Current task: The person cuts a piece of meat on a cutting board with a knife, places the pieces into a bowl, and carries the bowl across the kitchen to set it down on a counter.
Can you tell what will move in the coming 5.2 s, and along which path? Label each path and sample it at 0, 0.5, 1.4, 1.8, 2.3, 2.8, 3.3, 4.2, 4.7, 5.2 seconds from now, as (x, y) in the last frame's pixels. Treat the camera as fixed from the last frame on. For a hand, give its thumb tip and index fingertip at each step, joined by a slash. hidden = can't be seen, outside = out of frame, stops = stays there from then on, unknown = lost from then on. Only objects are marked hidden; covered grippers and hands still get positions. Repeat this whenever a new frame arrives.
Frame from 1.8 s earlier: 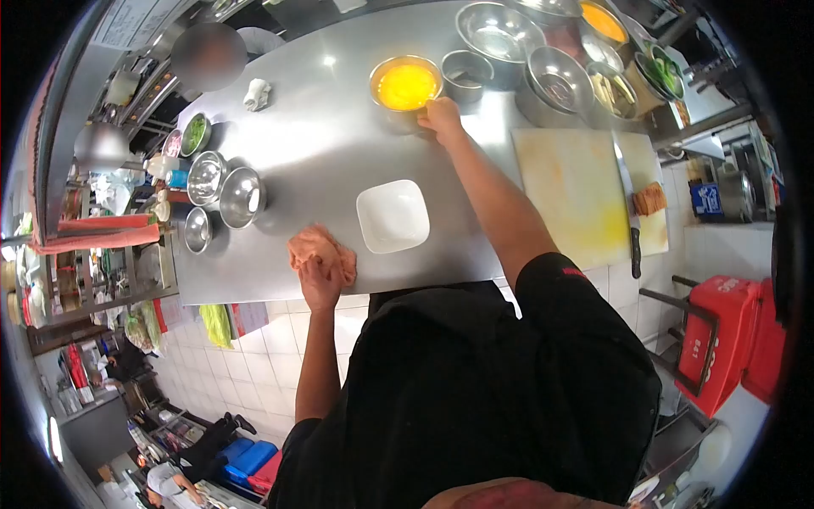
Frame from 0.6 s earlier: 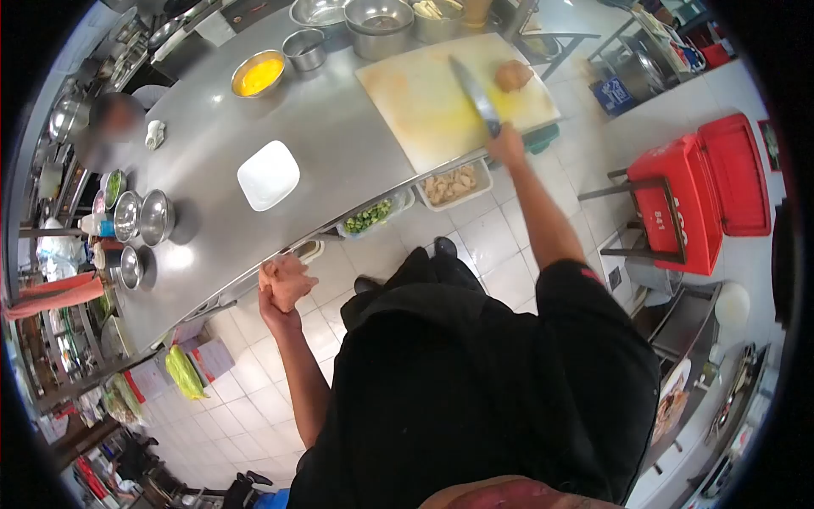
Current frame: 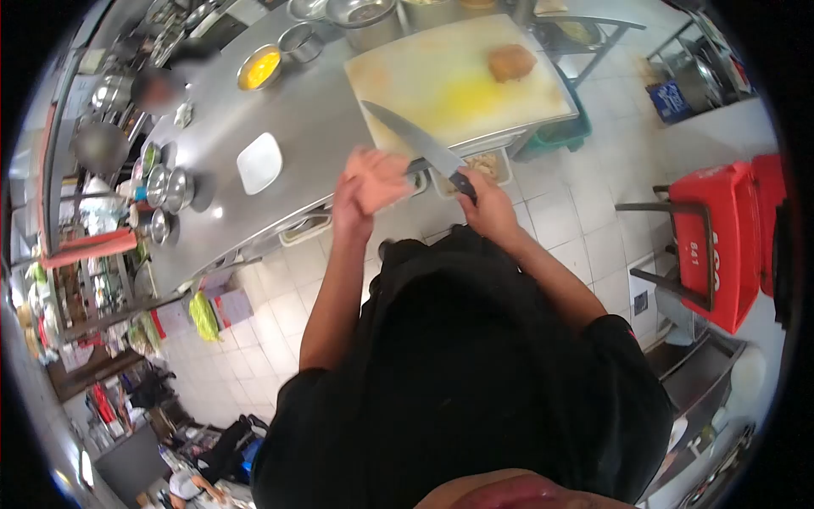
large knife with black handle: (430, 151) (413, 177) (517, 85) (483, 72) (550, 121) (536, 62) (527, 78) (454, 88) (445, 89) (445, 98)
orange cloth: (379, 177) (361, 165) (249, 202) (215, 222) (223, 199) stops
brown block of meat: (510, 62) (510, 62) (488, 48) (468, 45) (473, 46) (473, 46) (458, 72) (450, 83) stops
left hand: (359, 179)/(362, 158) (347, 152)/(340, 147) (233, 199)/(232, 193) (206, 218)/(202, 214) (214, 196)/(204, 197) (391, 86)/(383, 78) (428, 90)/(417, 79) (426, 91)/(417, 79) (430, 91)/(423, 80) (434, 91)/(427, 79)
right hand: (462, 195)/(463, 169) (453, 209)/(435, 186) (521, 111)/(518, 114) (489, 105)/(496, 102) (556, 149)/(559, 146) (567, 84)/(561, 77) (552, 113)/(550, 104) (483, 134)/(479, 104) (466, 136)/(465, 102) (462, 145)/(464, 112)

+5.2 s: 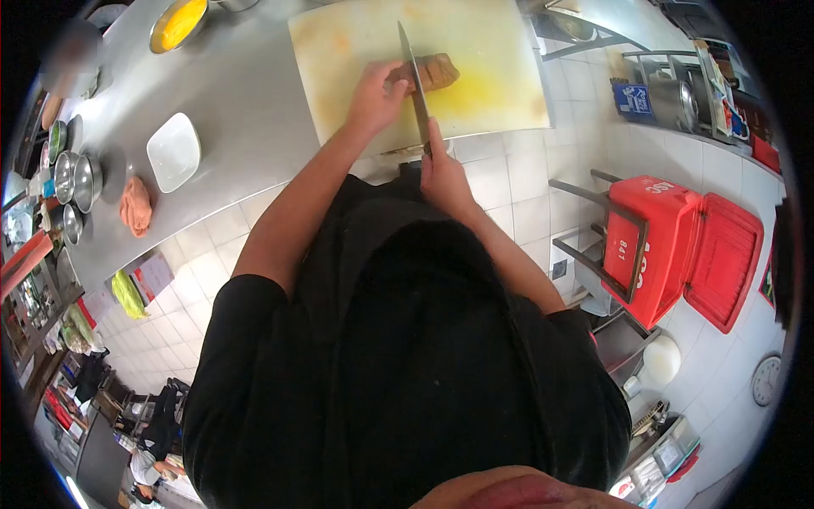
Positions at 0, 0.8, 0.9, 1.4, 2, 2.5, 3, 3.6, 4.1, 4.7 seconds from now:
large knife with black handle: (418, 98) (414, 100) (420, 101) (427, 101) (454, 97) (447, 94) (446, 100) (451, 108) (444, 111) (477, 92)
brown block of meat: (426, 74) (424, 74) (426, 75) (425, 77) (432, 73) (433, 72) (435, 74) (434, 73) (432, 72) (443, 73)
left hand: (405, 84)/(399, 65) (402, 82)/(397, 58) (403, 82)/(398, 57) (382, 96)/(378, 72) (419, 85)/(415, 57) (424, 88)/(419, 61) (425, 91)/(422, 62) (421, 89)/(420, 63) (415, 89)/(410, 64) (435, 91)/(437, 60)
right hand: (428, 160)/(437, 120) (423, 145)/(427, 102) (434, 149)/(435, 105) (449, 161)/(451, 119) (474, 156)/(475, 114) (465, 151)/(464, 110) (461, 150)/(462, 111) (469, 162)/(465, 117) (465, 175)/(459, 128) (492, 149)/(495, 107)

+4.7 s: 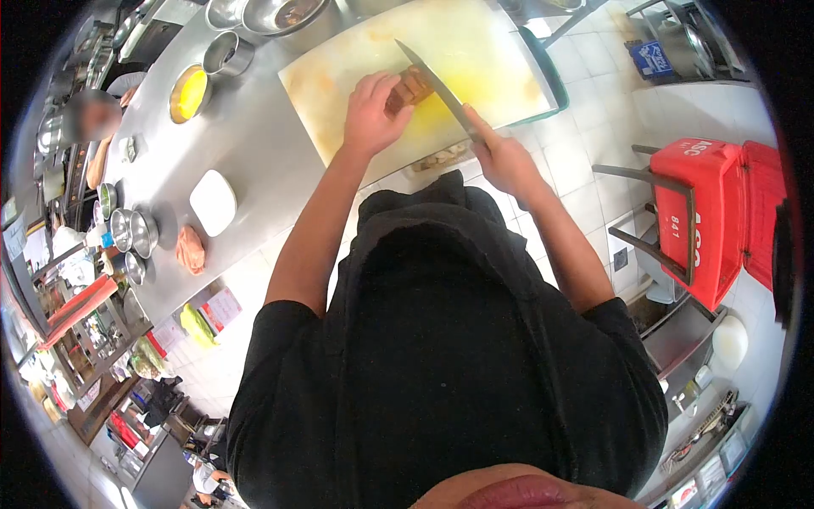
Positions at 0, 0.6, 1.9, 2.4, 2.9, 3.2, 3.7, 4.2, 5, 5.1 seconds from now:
large knife with black handle: (446, 97) (440, 108) (413, 91) (425, 89) (404, 105) (412, 108) (385, 130) (408, 122) (393, 128) (402, 126)
brown block of meat: (410, 89) (419, 85) (406, 86) (395, 94) (390, 97) (390, 97) (390, 97) (398, 95) (408, 84) (411, 83)
white square bowl: (214, 202) (214, 202) (214, 202) (214, 202) (214, 202) (214, 202) (212, 203) (231, 171) stops
thick slice of meat: hidden hidden hidden hidden hidden hidden hidden (386, 109) (370, 123) (370, 123)
left hand: (409, 108)/(398, 79) (417, 102)/(412, 80) (413, 113)/(403, 93) (390, 132)/(376, 107) (337, 159)/(319, 140) (237, 222)/(219, 222) (197, 228)/(194, 226) (208, 196)/(205, 193) (191, 249)/(190, 246) (196, 245)/(191, 246)
right hand: (478, 148)/(468, 106) (472, 155)/(456, 113) (453, 137)/(427, 93) (455, 125)/(441, 84) (441, 147)/(429, 104) (446, 152)/(434, 108) (422, 166)/(405, 126) (442, 167)/(431, 126) (429, 172)/(414, 132) (431, 165)/(420, 126)

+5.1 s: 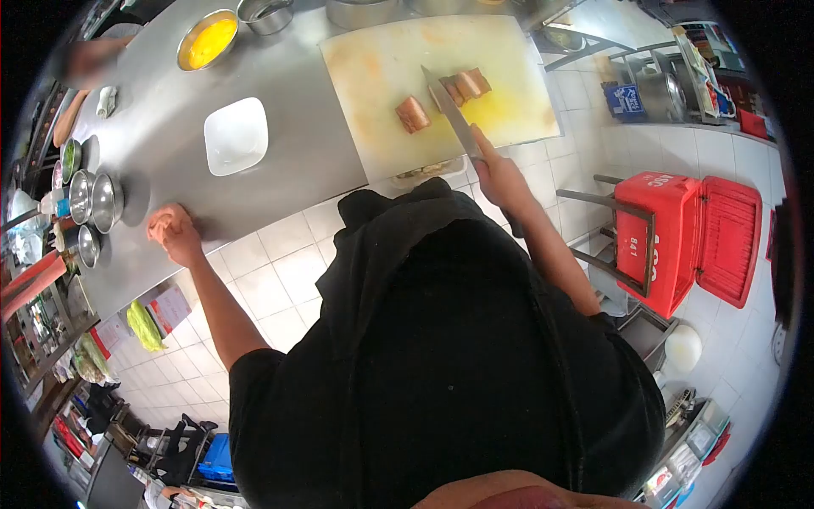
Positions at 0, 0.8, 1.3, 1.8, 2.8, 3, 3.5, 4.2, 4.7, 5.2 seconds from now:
large knife with black handle: (458, 122) (397, 129) (240, 239) (309, 215) (490, 135) (490, 127) (464, 132) (450, 126) (455, 131) (453, 137)
orange cloth: (164, 223) (214, 212) (267, 233) (222, 238) (202, 224) stops
brown block of meat: (464, 87) (491, 71) stops
thick slice of meat: (412, 115) (412, 115) (412, 115) (412, 115) (412, 111) (429, 114) stops
left hand: (174, 221)/(166, 222) (224, 219)/(228, 222) (254, 229)/(251, 223) (204, 242)/(205, 241) (431, 122)/(410, 106) (439, 125)/(433, 101) (430, 133)/(422, 115) (431, 126)/(421, 117) (430, 132)/(416, 118) (427, 132)/(415, 120)
right hand: (479, 164)/(476, 126) (447, 165)/(420, 133) (294, 221)/(259, 220) (368, 202)/(327, 187) (508, 173)/(506, 155) (512, 171)/(507, 136) (511, 172)/(483, 134) (495, 154)/(461, 125) (503, 166)/(472, 128) (501, 178)/(473, 137)

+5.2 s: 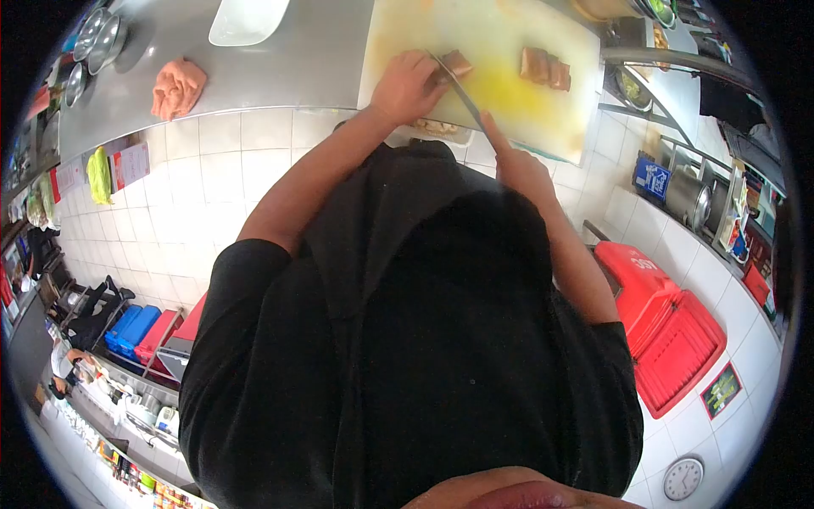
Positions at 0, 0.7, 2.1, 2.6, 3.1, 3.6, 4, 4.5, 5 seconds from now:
large knife with black handle: (468, 103) (490, 92) (471, 71) (480, 81) (526, 111) (554, 116) (568, 116) (544, 111) (536, 107)
thick slice of meat: (450, 69) (454, 69) (444, 71) (429, 62) (437, 59) (430, 61) stops
thick slice of meat: hidden hidden hidden hidden (532, 63) (520, 60) (521, 66) (525, 89) (523, 87)
left hand: (444, 86)/(438, 67) (456, 83)/(449, 59) (457, 78)/(454, 53) (436, 79)/(435, 53) (462, 71)/(462, 43) (521, 75)/(519, 44) (520, 77)/(526, 53) (514, 102)/(520, 77) (513, 96)/(515, 80)
right hand: (496, 169)/(489, 114) (520, 145)/(509, 96) (497, 128)/(490, 79) (509, 139)/(499, 93) (535, 179)/(540, 126) (558, 169)/(567, 131) (569, 162)/(579, 126) (561, 169)/(559, 128) (553, 159)/(550, 114)

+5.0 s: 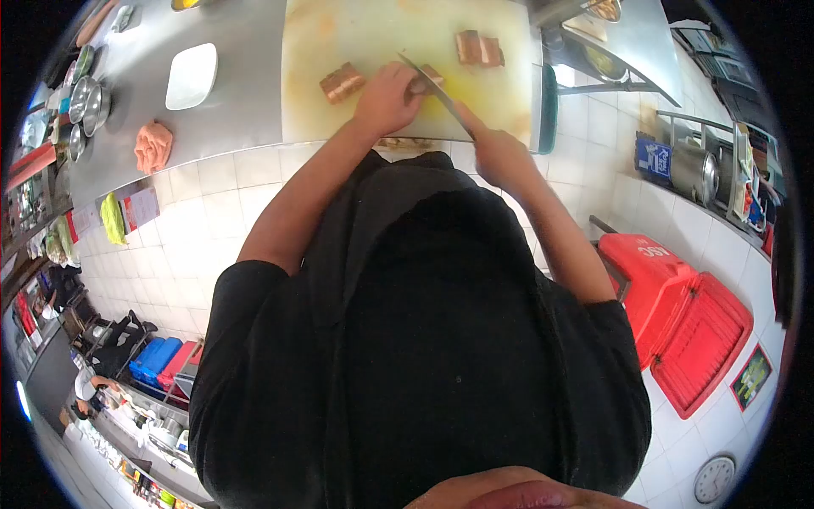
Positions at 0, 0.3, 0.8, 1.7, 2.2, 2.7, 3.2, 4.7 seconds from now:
large knife with black handle: (443, 97) (427, 82) (434, 101) (439, 81) (448, 90) (446, 86) (451, 79) (496, 93)
thick slice of meat: (426, 80) (425, 80) (421, 79) (419, 81) (423, 82) (425, 79) (423, 79) (345, 79)
left hand: (419, 93)/(415, 76) (419, 95)/(411, 71) (411, 97)/(403, 74) (410, 95)/(400, 73) (425, 93)/(418, 68) (425, 89)/(419, 66) (419, 98)/(408, 67) (358, 84)/(341, 57)
right hand: (478, 147)/(459, 99) (463, 131)/(441, 85) (477, 159)/(456, 110) (472, 136)/(457, 84) (494, 148)/(467, 99) (492, 138)/(460, 90) (487, 132)/(468, 85) (514, 156)/(512, 104)

